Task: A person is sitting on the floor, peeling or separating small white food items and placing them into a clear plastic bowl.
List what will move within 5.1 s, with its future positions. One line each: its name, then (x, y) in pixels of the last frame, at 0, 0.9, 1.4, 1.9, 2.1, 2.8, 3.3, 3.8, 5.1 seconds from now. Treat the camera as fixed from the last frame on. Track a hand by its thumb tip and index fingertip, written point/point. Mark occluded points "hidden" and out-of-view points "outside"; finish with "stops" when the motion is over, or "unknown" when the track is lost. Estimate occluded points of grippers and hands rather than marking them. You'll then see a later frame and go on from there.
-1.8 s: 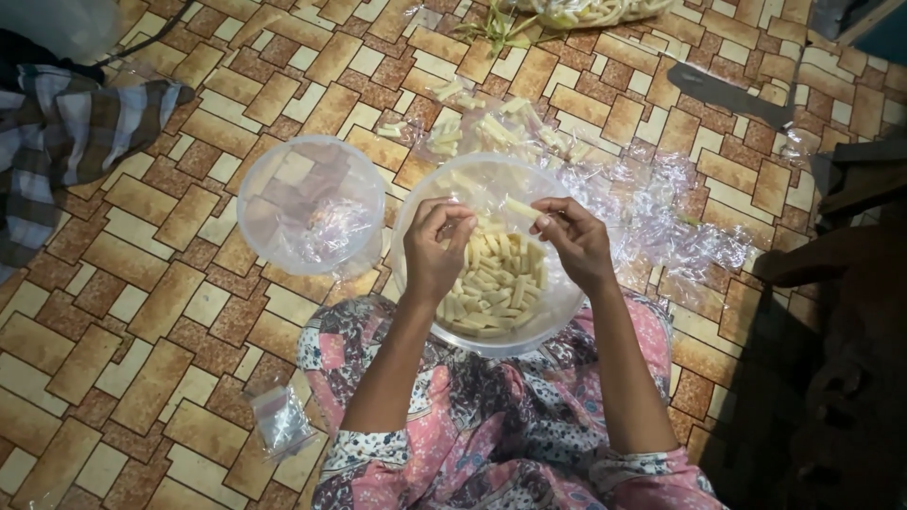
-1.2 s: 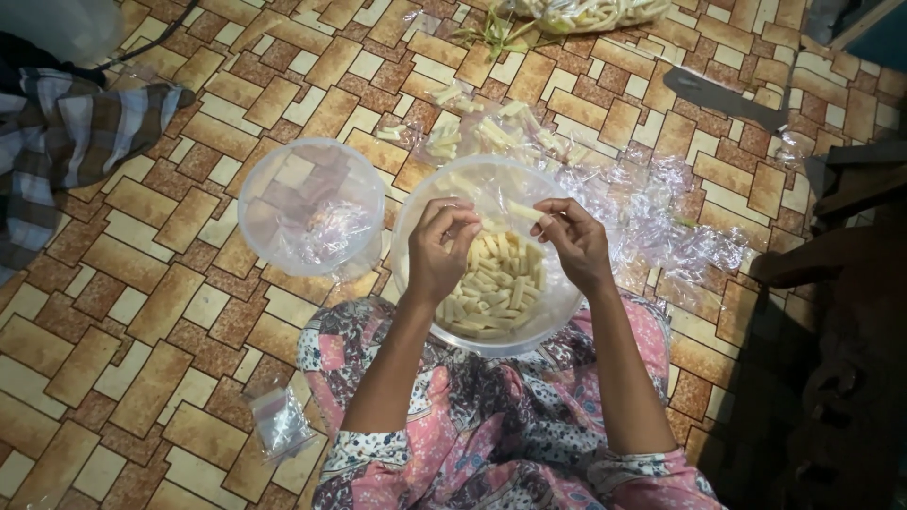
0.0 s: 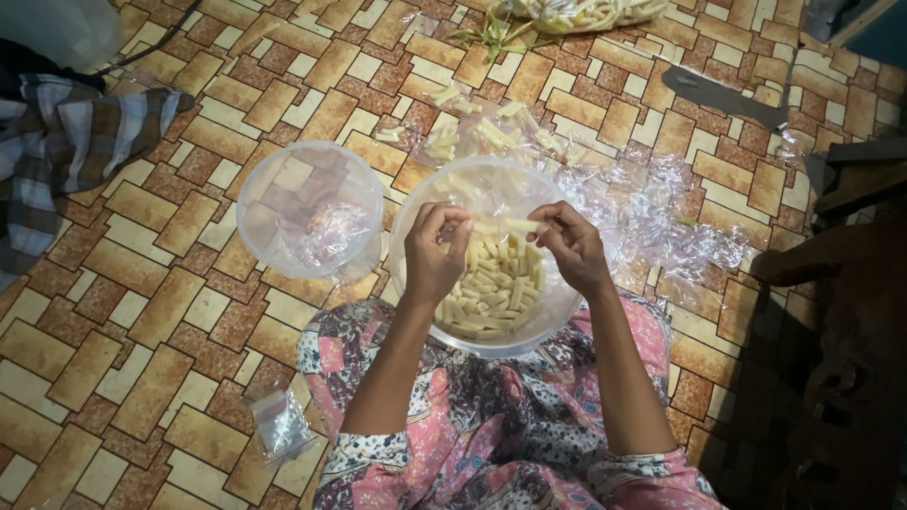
small clear plastic bag: (492, 229) (492, 231) (492, 233) (495, 236) (496, 237) (500, 239) stops
left hand: (472, 222)/(467, 220) (475, 227)/(474, 222) (478, 228)/(475, 223) (484, 231)/(481, 226) (495, 243)/(488, 224) (492, 238)/(490, 239) (493, 241)/(490, 245) (499, 243)/(494, 248) (488, 235)/(482, 238)
right hand: (540, 226)/(532, 215) (526, 233)/(515, 226) (518, 242)/(512, 229) (516, 249)/(514, 240) (518, 246)/(517, 242) (518, 251)/(518, 239) (512, 267)/(513, 242) (518, 251)/(515, 236) (530, 238)/(536, 223)

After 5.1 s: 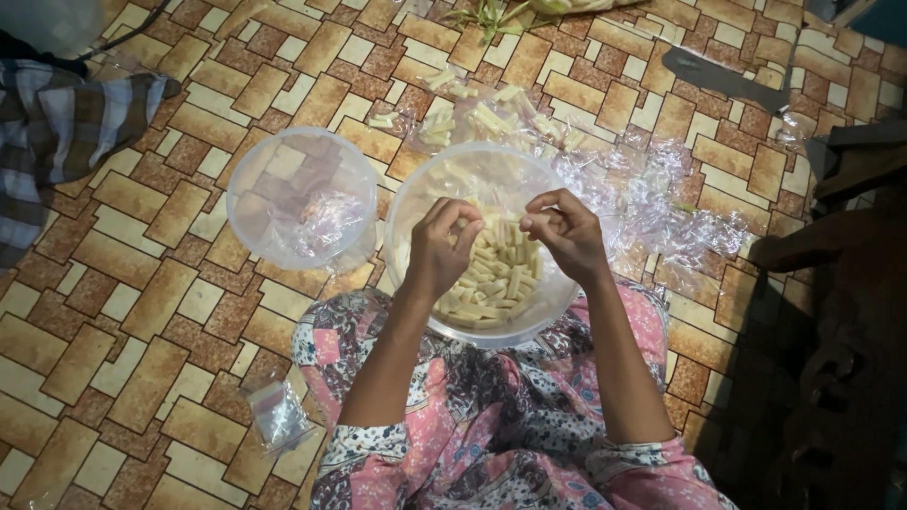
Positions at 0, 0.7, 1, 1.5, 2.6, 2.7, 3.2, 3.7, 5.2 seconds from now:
left hand: (484, 220)/(478, 222) (487, 223)/(483, 225) (488, 226)/(485, 227) (493, 232)/(479, 210) (500, 244)/(490, 205) (502, 245)/(490, 206) (483, 227)/(484, 209) (475, 220)/(480, 204) (484, 228)/(482, 212)
right hand: (527, 222)/(533, 206) (523, 229)/(530, 211) (524, 230)/(531, 212) (525, 224)/(527, 210) (513, 238)/(513, 216) (513, 238)/(511, 216) (511, 241)/(511, 232) (515, 229)/(516, 225) (520, 223)/(517, 216)

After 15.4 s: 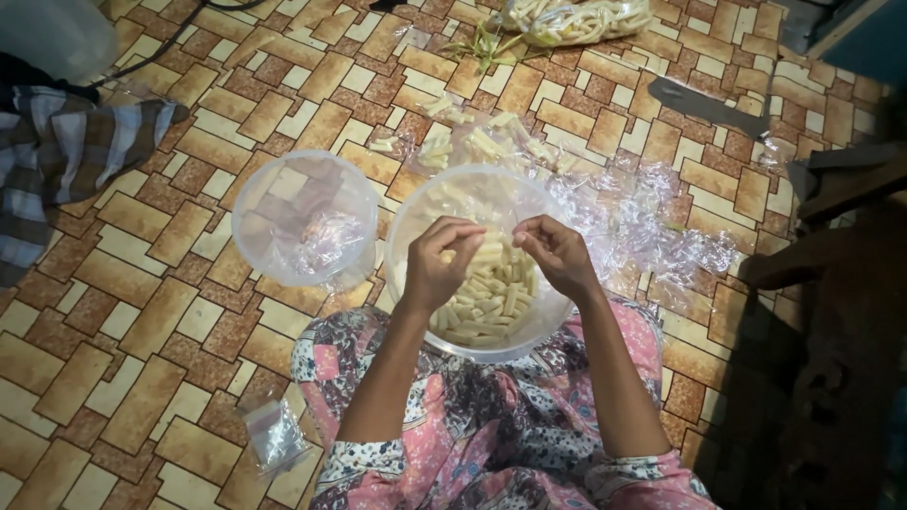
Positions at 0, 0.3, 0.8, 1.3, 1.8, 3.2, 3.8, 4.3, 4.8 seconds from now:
small clear plastic bag: (493, 245) (491, 245) (490, 242) (495, 238) (496, 237) (498, 242) (525, 229) (595, 197) hidden
left hand: (483, 238)/(485, 233) (472, 236)/(476, 227) (469, 234)/(470, 223) (493, 247)/(467, 209) (483, 253)/(469, 215) (478, 241)/(478, 236) (462, 228)/(471, 228) (470, 236)/(473, 229) (479, 237)/(485, 231)
right hand: (519, 239)/(516, 232) (520, 238)/(517, 233) (520, 237)/(518, 236) (523, 231)/(519, 231) (529, 229)/(524, 230) (529, 232)/(525, 233) (572, 219)/(570, 224) (617, 206)/(618, 210) (599, 195)/(604, 191)

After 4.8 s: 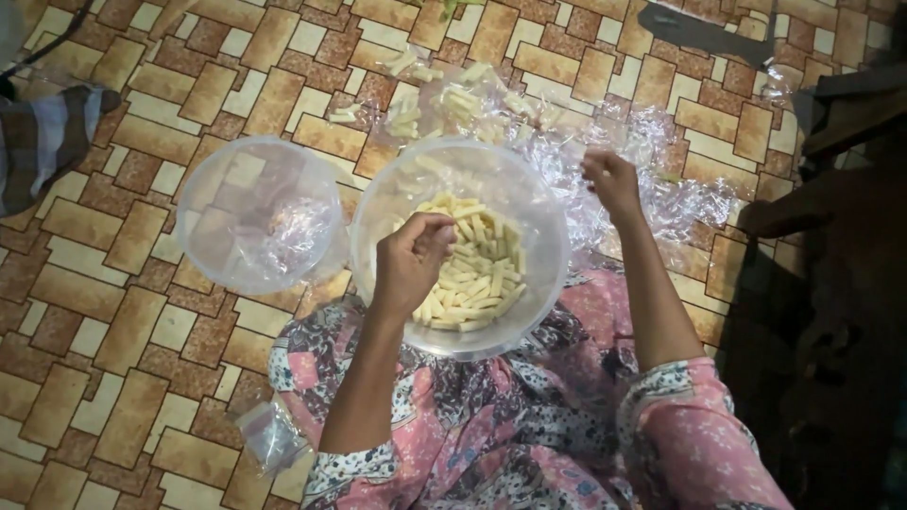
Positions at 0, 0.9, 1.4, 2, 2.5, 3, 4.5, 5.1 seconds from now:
small clear plastic bag: hidden (542, 179) (573, 150) (489, 193) (446, 237) (439, 243) (459, 233) (462, 235)
left hand: (449, 231)/(454, 223) (452, 232)/(458, 227) (449, 234)/(456, 232) (446, 227)/(432, 206) (423, 216)/(406, 194) (435, 225)/(424, 205) (461, 249)/(453, 219) (451, 233)/(440, 214)
right hand: (582, 161)/(587, 155) (539, 183)/(544, 168) (578, 148)/(587, 140) (502, 200)/(530, 194) (473, 240)/(470, 214) (483, 250)/(462, 222) (481, 251)/(476, 243) (489, 236)/(486, 227)

